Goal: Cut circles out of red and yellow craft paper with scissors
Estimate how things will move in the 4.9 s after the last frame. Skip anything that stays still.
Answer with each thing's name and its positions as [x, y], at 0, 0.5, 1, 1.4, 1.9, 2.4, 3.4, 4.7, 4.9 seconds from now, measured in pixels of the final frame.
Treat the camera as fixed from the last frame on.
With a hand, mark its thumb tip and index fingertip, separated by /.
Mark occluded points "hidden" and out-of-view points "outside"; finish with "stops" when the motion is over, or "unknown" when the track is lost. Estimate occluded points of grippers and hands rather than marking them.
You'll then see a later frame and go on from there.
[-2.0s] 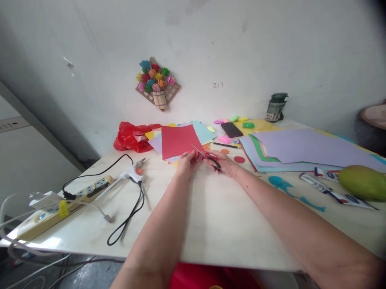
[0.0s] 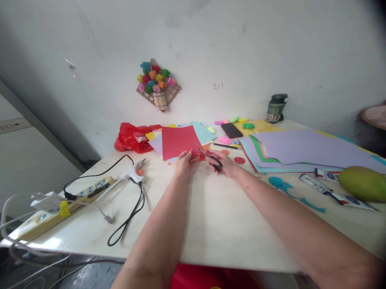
black-handled scissors: [210, 158] [219, 149] [223, 147] [227, 146] [217, 152] [226, 141] [229, 143] [206, 159] [206, 158]
small piece of red paper: [202, 157] [209, 149] [212, 149] [215, 148] [204, 154] [185, 150] stops
red paper circle: [194, 154] [196, 150] [202, 155] [207, 168] [207, 168] [207, 168] [207, 168] hidden hidden
left hand: [193, 150]/[191, 152] [196, 152]/[195, 152] [199, 153]/[198, 159] [203, 163]/[196, 166] [207, 157]/[206, 157] [178, 148]/[175, 152] [184, 146]/[180, 152] [186, 148]/[184, 150] [188, 149]/[186, 149]
right hand: [205, 158]/[205, 151] [216, 146]/[214, 143] [224, 141]/[222, 152] [230, 138]/[225, 149] [219, 148]/[214, 156] [220, 140]/[221, 145] [219, 137]/[223, 143] [201, 156]/[202, 164] [200, 154]/[202, 163]

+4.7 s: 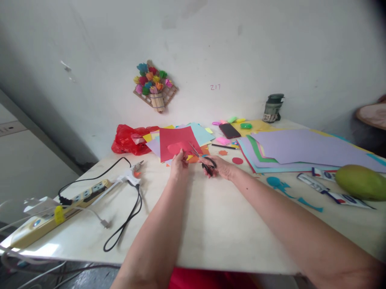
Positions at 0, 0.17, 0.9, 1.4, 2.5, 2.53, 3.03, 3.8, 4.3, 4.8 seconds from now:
small piece of red paper: [180, 149] [182, 149] [185, 152] [184, 153] [185, 154] [185, 154] [186, 154] [187, 154] [186, 154] [183, 155]
left hand: [184, 149]/[182, 151] [186, 150]/[184, 150] [192, 151]/[191, 150] [192, 151]/[192, 151] [192, 150]/[195, 153] [192, 150]/[195, 153] [193, 150]/[196, 154] [193, 151]/[195, 154] [192, 151]/[194, 154] [191, 152]/[192, 153]

